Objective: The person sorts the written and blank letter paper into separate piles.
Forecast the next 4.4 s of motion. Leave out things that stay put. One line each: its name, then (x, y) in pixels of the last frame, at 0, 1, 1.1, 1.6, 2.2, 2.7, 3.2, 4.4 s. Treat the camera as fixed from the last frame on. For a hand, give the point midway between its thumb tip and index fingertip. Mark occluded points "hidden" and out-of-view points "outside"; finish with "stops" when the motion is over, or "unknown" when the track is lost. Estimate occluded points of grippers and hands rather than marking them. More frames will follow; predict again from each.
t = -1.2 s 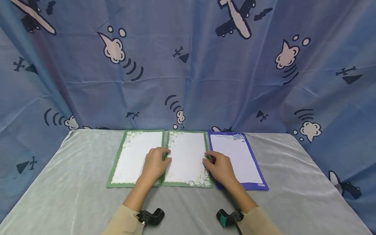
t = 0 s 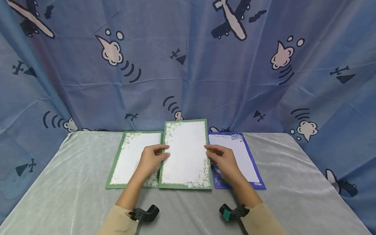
green-bordered letter paper: (186, 154) (168, 150) (165, 149) (151, 149) (142, 155) (139, 159) stops
left hand: (176, 150) (159, 141) (156, 141) (142, 139) (135, 144) (131, 148) stops
right hand: (212, 149) (195, 144) (193, 143) (176, 141) (170, 147) (167, 152) (164, 155) (162, 154)

